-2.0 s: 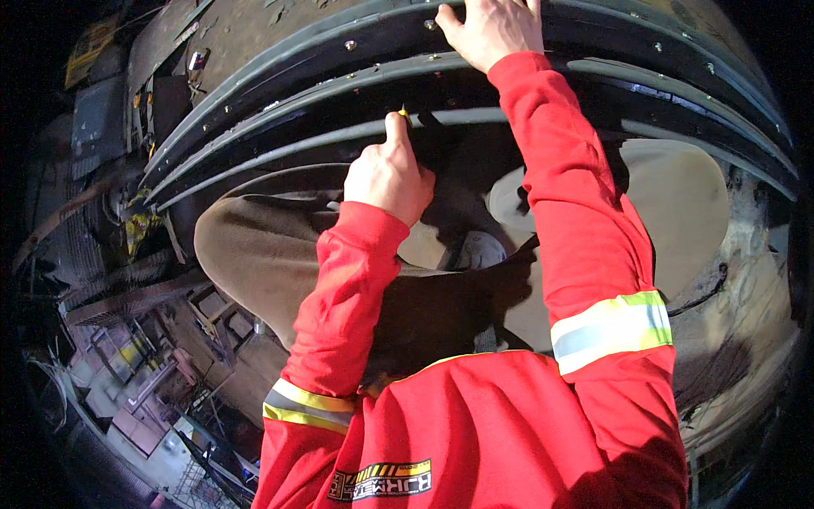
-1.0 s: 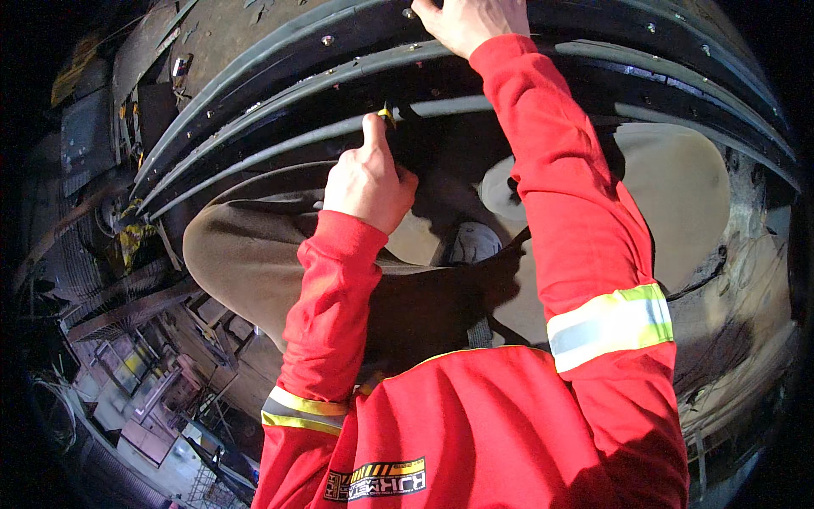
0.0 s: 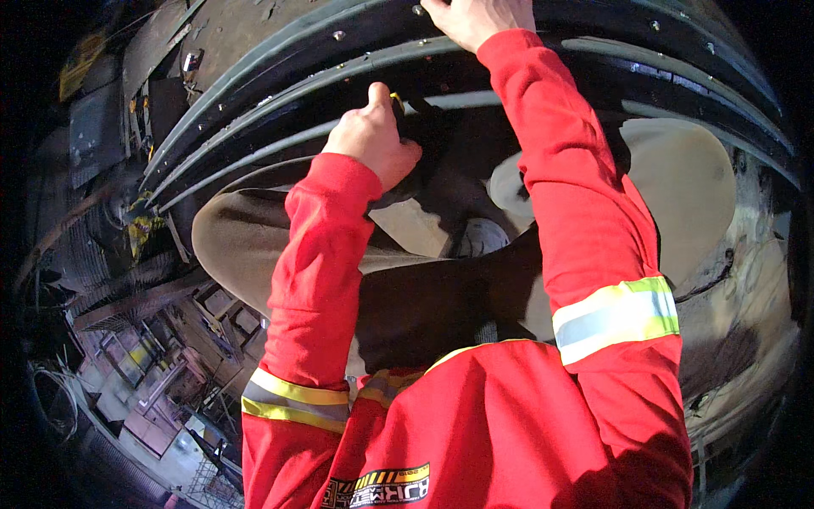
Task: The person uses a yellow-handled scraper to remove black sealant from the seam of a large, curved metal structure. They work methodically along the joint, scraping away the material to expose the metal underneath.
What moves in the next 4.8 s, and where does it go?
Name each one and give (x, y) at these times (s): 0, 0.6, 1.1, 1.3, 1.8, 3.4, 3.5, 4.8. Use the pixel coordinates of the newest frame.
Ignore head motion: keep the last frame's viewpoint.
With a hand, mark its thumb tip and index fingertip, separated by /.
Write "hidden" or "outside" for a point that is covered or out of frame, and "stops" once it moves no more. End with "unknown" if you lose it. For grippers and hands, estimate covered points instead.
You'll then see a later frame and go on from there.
yellow and black utility knife (scraper): (394, 111) (393, 128) (400, 133) (401, 137) (400, 147) (413, 150) (416, 148) (415, 131)
left hand: (408, 146)/(382, 107) (409, 167)/(382, 129) (414, 171)/(389, 133) (418, 175)/(391, 136) (421, 190)/(391, 149) (426, 161)/(409, 164) (427, 156)/(411, 162) (424, 127)/(421, 139)
right hand: outside outside outside outside outside (409, 11)/outside (411, 9)/outside outside

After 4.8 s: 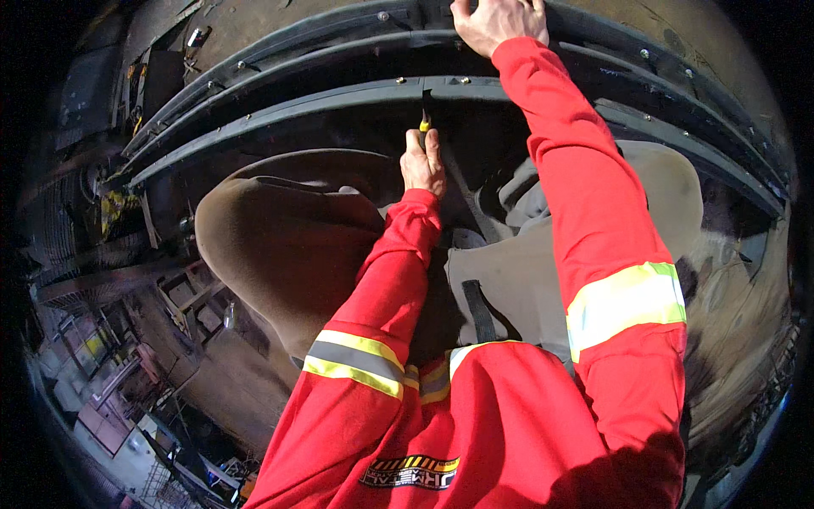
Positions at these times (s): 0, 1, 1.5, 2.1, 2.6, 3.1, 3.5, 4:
yellow and black utility knife (scraper): (424, 132) (343, 96) (328, 34) (308, 58) (350, 63) (380, 58) (391, 56) (390, 53)
left hand: (435, 129)/(426, 141) (329, 77)/(336, 79) (317, 10)/(318, 15) (299, 74)/(297, 66) (357, 68)/(350, 49) (388, 61)/(387, 41) (399, 61)/(398, 38) (399, 57)/(399, 38)
right hand: outside (497, 92)/(455, 20) (498, 52)/outside (458, 8)/outside (381, 60)/(347, 66) (405, 57)/(376, 57) (414, 62)/(386, 59) (409, 56)/(385, 48)

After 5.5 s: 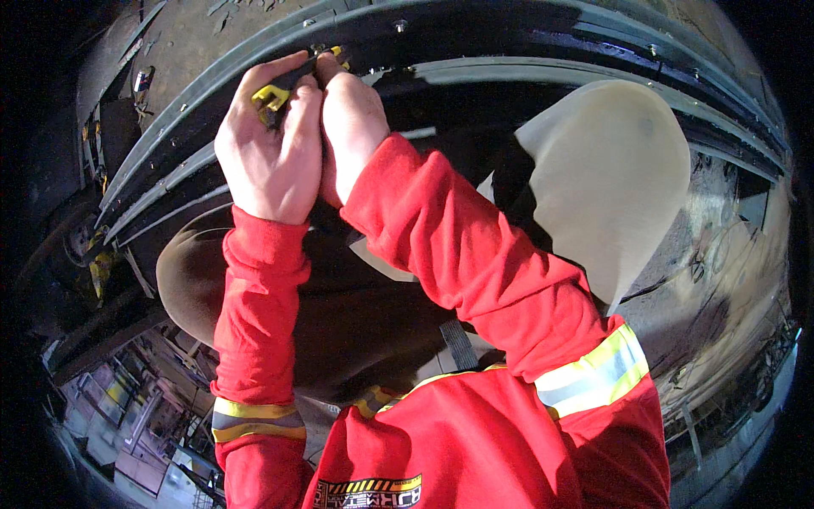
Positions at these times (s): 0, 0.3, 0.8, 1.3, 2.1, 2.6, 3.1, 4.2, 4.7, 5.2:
yellow and black utility knife (scraper): (295, 80) (288, 77) (283, 74) (281, 61) (265, 61) (254, 54) (175, 37) (290, 77) stops
left hand: (308, 83)/(305, 63) (298, 81)/(297, 59) (291, 77)/(286, 54) (285, 68)/(279, 48) (270, 59)/(266, 42) (255, 54)/(252, 37) (165, 59)/(153, 37) (296, 82)/(280, 68) stops
right hand: (326, 55)/(299, 69) (319, 56)/(294, 67) (316, 46)/(274, 67) (311, 41)/(276, 54) (308, 35)/(254, 63) (281, 36)/(243, 54) (207, 3)/(195, 43) (320, 61)/(293, 65) (323, 55)/(290, 61) (322, 54)/(288, 63)

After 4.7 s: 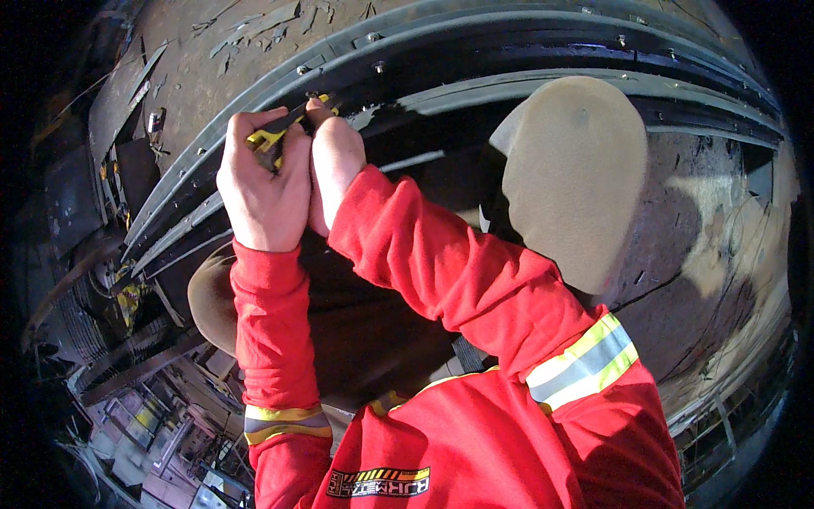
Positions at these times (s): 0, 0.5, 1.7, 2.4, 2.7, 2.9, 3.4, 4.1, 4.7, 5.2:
yellow and black utility knife (scraper): (289, 123) (285, 126) (283, 126) (281, 122) (276, 116) (274, 113) (269, 107) (247, 90) (246, 93) (192, 86)
left hand: (293, 127)/(280, 116) (291, 129)/(276, 117) (289, 132)/(276, 121) (286, 126)/(273, 115) (280, 122)/(267, 111) (276, 118)/(263, 108) (270, 111)/(259, 102) (243, 86)/(235, 79) (240, 92)/(229, 84) (183, 100)/(172, 90)
right hand: (314, 102)/(287, 111) (314, 101)/(285, 113) (312, 106)/(287, 114) (308, 102)/(282, 110) (310, 92)/(270, 108) (308, 89)/(266, 110) (298, 90)/(267, 102) (283, 73)/(237, 94) (279, 73)/(226, 98) (230, 54)/(189, 104)

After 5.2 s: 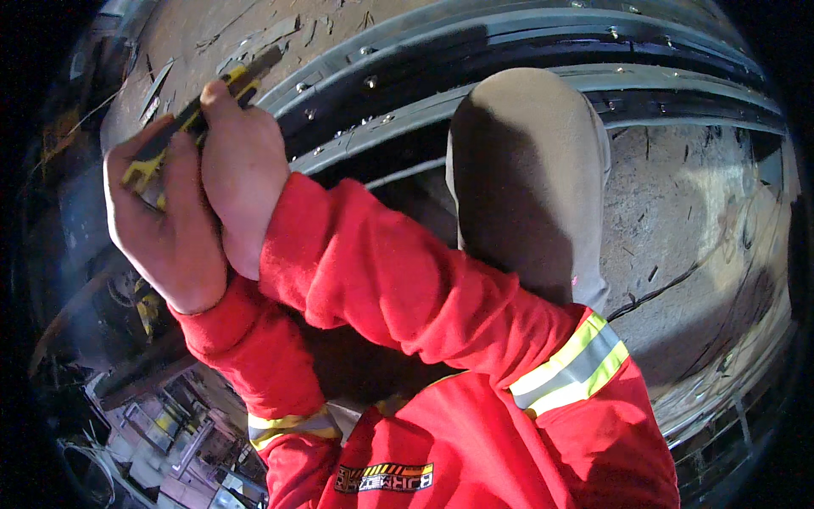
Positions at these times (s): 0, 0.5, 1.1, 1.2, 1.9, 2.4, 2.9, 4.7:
yellow and black utility knife (scraper): (193, 121) (257, 145) (285, 172) (296, 174) (237, 187) (223, 194) (126, 262) hidden
left hand: (186, 135)/(175, 126) (280, 202)/(238, 165) (289, 204)/(274, 175) (306, 200)/(281, 174) (251, 215)/(233, 197) (224, 226)/(216, 203) (158, 285)/(133, 234) (438, 378)/(438, 383)
right hand: (225, 88)/(193, 135) (245, 156)/(272, 150) (351, 103)/(335, 81) (357, 100)/(328, 74) (395, 121)/(386, 101) (409, 138)/(399, 110) (706, 262)/(679, 269) (747, 203)/(747, 211)

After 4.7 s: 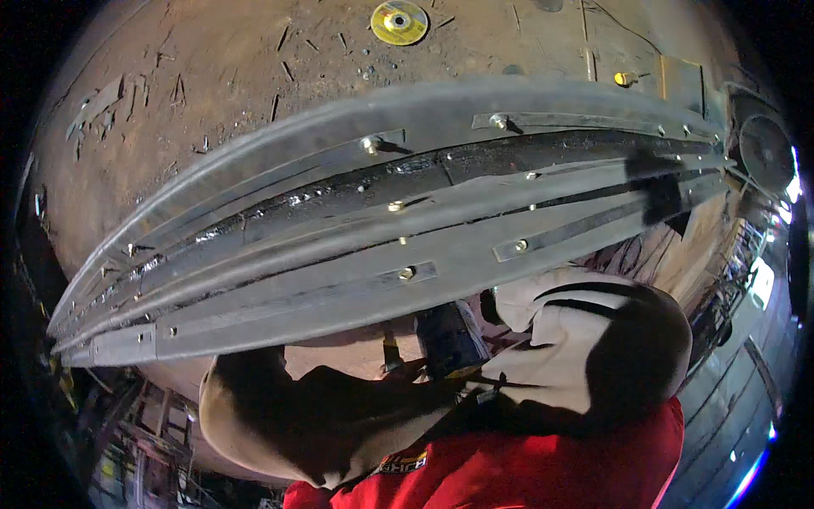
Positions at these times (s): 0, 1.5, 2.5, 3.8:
yellow and black utility knife (scraper): hidden outside (442, 324) (444, 286)
left hand: (305, 426)/(308, 427) outside (443, 348)/(432, 299) (460, 307)/(427, 264)
right hand: (622, 267)/(621, 272) (509, 61)/(509, 44) (539, 205)/(542, 188) (535, 204)/(541, 188)

